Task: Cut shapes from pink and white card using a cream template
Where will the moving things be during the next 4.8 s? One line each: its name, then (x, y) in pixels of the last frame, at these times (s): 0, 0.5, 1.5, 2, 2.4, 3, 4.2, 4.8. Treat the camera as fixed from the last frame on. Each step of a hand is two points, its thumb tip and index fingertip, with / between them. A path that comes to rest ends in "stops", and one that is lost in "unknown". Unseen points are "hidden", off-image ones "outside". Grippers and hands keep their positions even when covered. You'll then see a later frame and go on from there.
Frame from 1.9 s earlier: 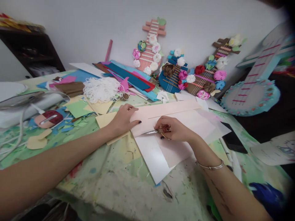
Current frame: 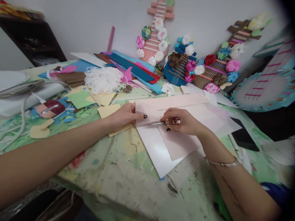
large pale pink sheet: (190, 118) (186, 119) stops

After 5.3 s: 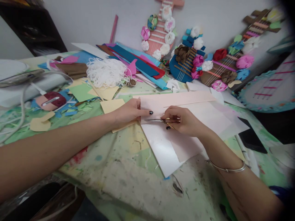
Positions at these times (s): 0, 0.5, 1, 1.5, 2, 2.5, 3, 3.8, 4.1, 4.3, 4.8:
gold-handled scissors: (165, 121) (165, 121) (164, 121) (163, 121) (163, 121) (162, 121) (170, 111) (181, 104) (183, 103) (187, 102) (193, 99)
small pale pink cutout: hidden hidden hidden hidden hidden hidden (149, 109) (152, 99) (149, 95) (150, 90) (162, 92)
left hand: (144, 114)/(145, 111) (144, 114)/(147, 110) (143, 115)/(147, 110) (144, 115)/(147, 110) (144, 115)/(148, 109) (144, 115)/(147, 111) (146, 111)/(147, 108) (137, 98)/(133, 91) (133, 87)/(133, 87) (138, 77)/(136, 77) (146, 102)/(149, 97)
right hand: (160, 123)/(153, 122) (158, 124)/(151, 122) (157, 124)/(150, 122) (157, 124)/(149, 121) (157, 124)/(148, 121) (155, 123)/(147, 121) (158, 118)/(158, 111) (163, 106)/(165, 102) (165, 106)/(167, 103) (168, 105)/(170, 102) (172, 102)/(175, 99)

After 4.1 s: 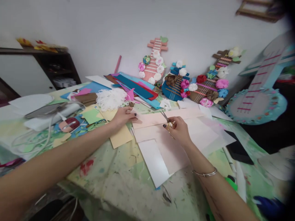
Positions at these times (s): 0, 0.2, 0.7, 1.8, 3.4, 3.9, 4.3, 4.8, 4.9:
gold-handled scissors: (168, 122) (171, 120) (175, 117) (194, 111) (200, 185) (202, 185) (202, 189) (203, 187) (204, 187)
cream card template: (120, 134) (120, 134) (120, 134) (119, 128) (165, 138) (180, 133) stops
large pale pink sheet: (178, 136) (178, 136) (178, 136) (178, 136) (178, 136) (177, 136) (173, 138) (166, 131) (165, 131)
small pale pink cutout: (140, 117) (140, 113) (150, 113) (130, 115) stops
left hand: (128, 110)/(128, 110) (131, 103)/(131, 102) (139, 121)/(142, 116) (102, 137)/(106, 139) (139, 170)/(150, 161) (145, 123)/(147, 118) (145, 113)/(145, 110) (143, 109)/(141, 106) (141, 108)/(139, 105)
right hand: (155, 124)/(156, 121) (156, 123)/(159, 120) (160, 121)/(162, 118) (174, 108)/(176, 108) (188, 182)/(187, 172) (188, 183)/(183, 172) (188, 203)/(177, 179) (190, 204)/(182, 186) (190, 203)/(182, 186)

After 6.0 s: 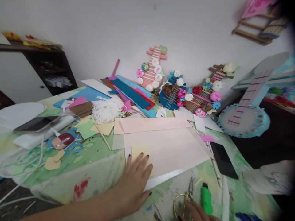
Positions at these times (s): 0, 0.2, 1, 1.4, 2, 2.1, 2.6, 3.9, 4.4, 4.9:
cream card template: (141, 157) (143, 157) (138, 158) (136, 158) (133, 155) (133, 155) (134, 160) (130, 158) stops
left hand: (135, 193)/(142, 168) (131, 192)/(143, 171) (119, 190)/(125, 171) (120, 190)/(126, 176) (119, 193)/(126, 185) (119, 192)/(126, 185) (119, 193)/(126, 185) (119, 185)/(125, 177) (121, 189)/(127, 176) (121, 190)/(127, 175)

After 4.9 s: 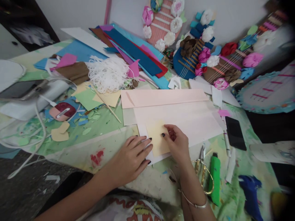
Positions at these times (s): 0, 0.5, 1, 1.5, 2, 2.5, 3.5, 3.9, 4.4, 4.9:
left hand: (138, 160)/(143, 147) (137, 158)/(142, 145) (137, 159)/(143, 146) (137, 159)/(142, 146) (138, 158)/(142, 146) (139, 159)/(145, 145) (147, 155)/(150, 145) stops
right hand: (153, 133)/(153, 126) (154, 134)/(152, 129) (154, 135)/(152, 129) (154, 135)/(152, 129) (155, 135)/(152, 129) (154, 135)/(152, 129) (161, 134)/(159, 130) stops

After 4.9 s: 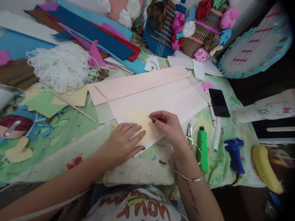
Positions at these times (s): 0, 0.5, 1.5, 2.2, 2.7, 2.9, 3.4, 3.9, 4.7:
left hand: (132, 144)/(134, 133) (132, 144)/(134, 133) (120, 137)/(132, 131) (123, 137)/(132, 131) (123, 138)/(132, 132) (123, 138)/(132, 132) (122, 138)/(134, 133) (119, 139)/(136, 130) (135, 134)/(136, 126)
right hand: (143, 121)/(139, 115) (141, 122)/(138, 117) (142, 122)/(139, 117) (142, 122)/(139, 118) (142, 122)/(139, 119) (142, 122)/(139, 119) (142, 123)/(139, 119) (142, 123)/(139, 119) (190, 142)/(195, 143)

